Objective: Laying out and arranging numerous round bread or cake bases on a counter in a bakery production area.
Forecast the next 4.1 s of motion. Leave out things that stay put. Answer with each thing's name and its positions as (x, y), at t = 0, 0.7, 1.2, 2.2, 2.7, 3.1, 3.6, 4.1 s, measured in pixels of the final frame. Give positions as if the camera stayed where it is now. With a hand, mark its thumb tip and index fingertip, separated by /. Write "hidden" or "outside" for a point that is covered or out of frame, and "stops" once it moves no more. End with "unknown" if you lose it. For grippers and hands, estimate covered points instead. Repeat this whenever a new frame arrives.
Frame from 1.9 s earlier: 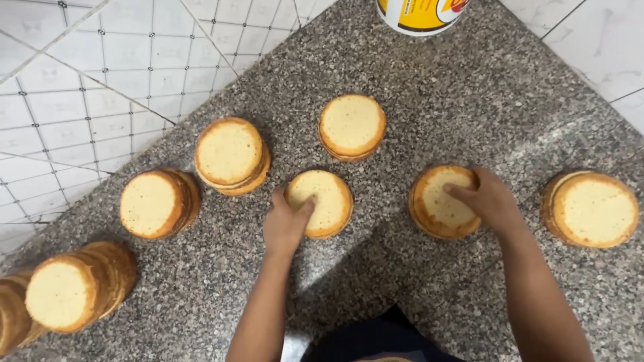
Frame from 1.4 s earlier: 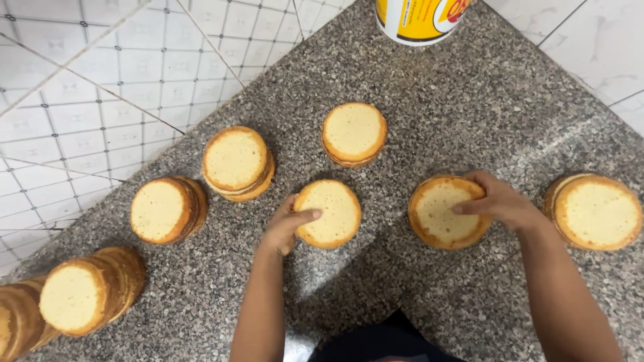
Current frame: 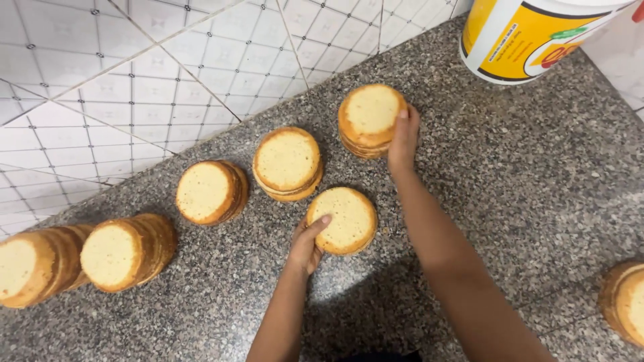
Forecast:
round sponge cake stack: (342, 220) (383, 115) (371, 125) stops
round sponge cake stack: (372, 115) (372, 142) stops
round sponge cake stack: (626, 304) (626, 304) outside (484, 119) stops
round sponge cake stack: hidden outside outside outside outside outside (537, 275) (498, 274)
left hand: (326, 217)/(326, 206) (361, 113)/(369, 112) (380, 248)/(367, 231) (366, 239)/(351, 221) (383, 248)/(372, 226) (400, 249)/(391, 225) (399, 247)/(393, 226) (466, 260)/(468, 237)
right hand: (411, 112)/(413, 104) (496, 297)/(491, 289) outside outside outside unknown

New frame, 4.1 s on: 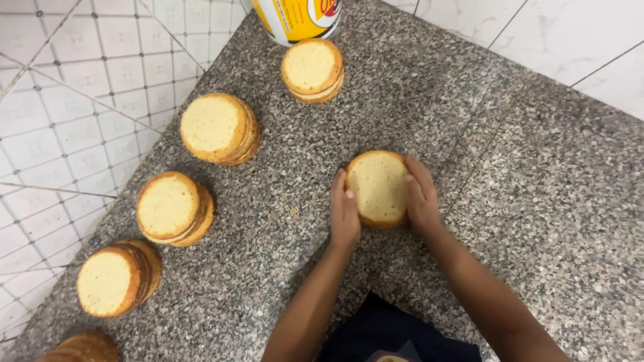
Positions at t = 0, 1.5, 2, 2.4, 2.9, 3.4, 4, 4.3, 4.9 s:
round sponge cake stack: outside outside (546, 242) (431, 235) (316, 228) (323, 249) (320, 245) (321, 246) (323, 249)
left hand: (348, 192)/(343, 173) (313, 193)/(305, 177) (377, 300)/(369, 266) (339, 299)/(316, 266) outside (284, 284)/(276, 268) (283, 254)/(279, 240) (282, 258)/(281, 242) (283, 260)/(280, 240)

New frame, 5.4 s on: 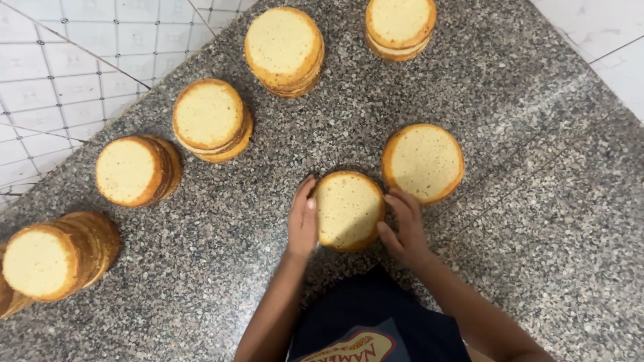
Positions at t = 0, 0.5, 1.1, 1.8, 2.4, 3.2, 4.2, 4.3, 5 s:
round sponge cake stack: (284, 45) (284, 45) (279, 39) (263, 56) (236, 270) (250, 269) (262, 256) stops
round sponge cake stack: (348, 210) (346, 217) (328, 219) stops
round sponge cake stack: (209, 115) (209, 115) (209, 115) (209, 115) (209, 115) (209, 115) (209, 115) (196, 109) (196, 111)
left hand: (311, 198)/(313, 181) (315, 212)/(313, 193) (197, 306)/(176, 306) (199, 314)/(176, 314) (198, 306)/(194, 283) (212, 271)/(215, 254) (159, 328)/(145, 316) (153, 348)/(134, 340) outside
right hand: (380, 223)/(389, 197) (371, 208)/(372, 185) (288, 39)/(326, 29) (269, 68)/(285, 41) (259, 260)/(267, 227) (266, 253)/(260, 238) (235, 148)/(252, 128) (220, 115)/(244, 94) (191, 107)/(204, 90)

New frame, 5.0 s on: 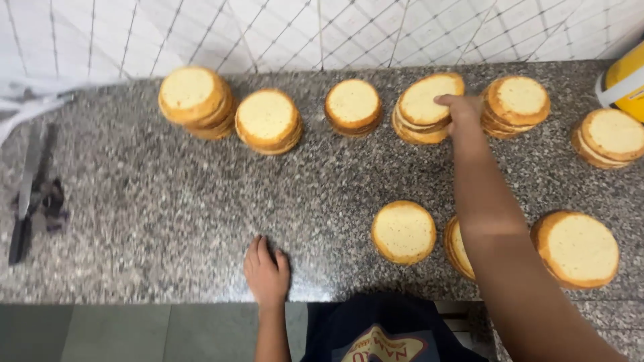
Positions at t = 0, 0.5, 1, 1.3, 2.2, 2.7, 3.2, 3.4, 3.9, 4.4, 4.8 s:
round sponge cake stack: (431, 101) (350, 198) (326, 237) (325, 234) (326, 227) stops
round sponge cake stack: (419, 132) (419, 132) (419, 132) (419, 132) (420, 123) (431, 120) (367, 163) (296, 194) (249, 235) (247, 239) (246, 240)
left hand: (278, 251)/(262, 236) (274, 258)/(260, 244) (293, 244)/(289, 229) (296, 230)/(299, 217) (261, 255)/(246, 246) (265, 253)/(251, 244) (263, 256)/(250, 247) (253, 259)/(242, 249) (212, 250)/(204, 238) (211, 244)/(209, 232) (217, 248)/(212, 236)
right hand: (436, 96)/(446, 91) (357, 187)/(353, 169) (336, 224)/(341, 204) (335, 225)/(342, 202) (423, 113)/(456, 105) (436, 115)/(446, 105) (369, 168)/(352, 133) (300, 192)/(288, 158) (256, 223)/(259, 202) (254, 221)/(261, 205) (297, 195)/(299, 181)

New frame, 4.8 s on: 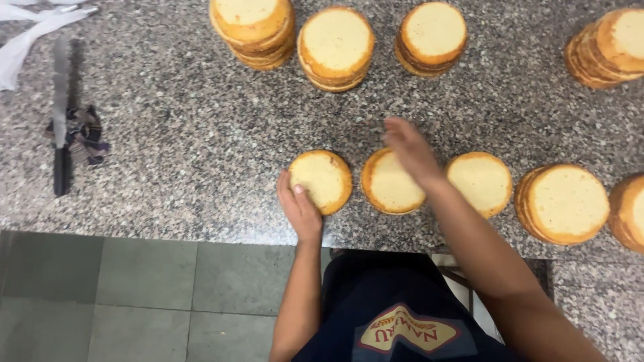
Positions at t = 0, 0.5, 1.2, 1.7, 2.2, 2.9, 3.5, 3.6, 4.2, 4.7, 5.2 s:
round sponge cake stack: (320, 182) (315, 182) (331, 173) stops
round sponge cake stack with dark crust: (434, 34) (434, 34) (445, 41) (403, 119) (224, 191) (235, 179) (243, 179) (245, 177) (248, 176) (198, 170) (198, 170)
round sponge cake stack: (424, 68) (424, 68) (424, 68) (424, 68) (424, 68) (424, 68) (455, 33) (454, 27) (486, 44) (183, 111) (146, 145)
left hand: (296, 189)/(286, 175) (296, 190)/(280, 179) (305, 189)/(285, 183) (253, 196)/(241, 186) (177, 202)/(178, 186) (195, 186)/(198, 176) (205, 184)/(200, 175) (206, 185)/(200, 177) (204, 183)/(199, 176) (152, 191)/(151, 180) (62, 195)/(62, 184)
right hand: (386, 138)/(386, 122) (494, 107)/(494, 99) (466, 27)/(479, 24) (406, 111)/(420, 88) (243, 174)/(247, 150) (252, 177)/(257, 152) (459, 27)/(472, 30) (460, 27)/(472, 26) (475, 50)/(498, 29) (159, 105)/(149, 72) (141, 137)/(139, 112)

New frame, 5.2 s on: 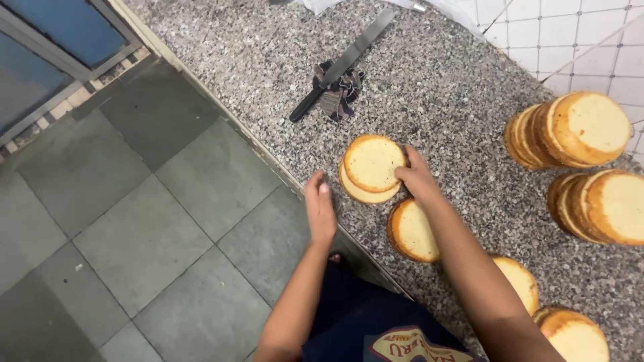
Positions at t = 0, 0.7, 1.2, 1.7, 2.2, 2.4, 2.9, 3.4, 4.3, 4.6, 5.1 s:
round sponge cake stack: (372, 168) (360, 169) (363, 169) (362, 165) (362, 173) (362, 173) (363, 181) stops
round sponge cake stack: (614, 206) (614, 206) (614, 206) (614, 206) (614, 206) (592, 190) (618, 195) (473, 187) (312, 143) (308, 145) (301, 148)
long black-handled knife: (342, 64) (342, 64) (342, 64) (342, 64) (342, 64) (342, 64) (342, 64) (292, 55) (260, 37) stops
dark patterned cloth: (340, 93) (340, 93) (340, 93) (340, 93) (340, 93) (340, 93) (340, 93) (304, 77) (265, 62) stops
left hand: (324, 187)/(321, 173) (339, 157)/(340, 151) (340, 154)/(344, 145) (338, 152)/(345, 148) (336, 173)/(332, 162) (340, 174)/(331, 163) (338, 164)/(332, 155) (309, 96)/(310, 78) (279, 104)/(289, 98) (279, 101)/(292, 101) (272, 98)/(283, 94)
right hand: (394, 172)/(401, 147) (374, 166)/(387, 157) (378, 167)/(393, 157) (376, 165)/(386, 152) (605, 191)/outside (620, 188)/outside outside (460, 176)/(497, 156) (316, 127)/(336, 118) (317, 128)/(334, 121) (310, 122)/(324, 115)

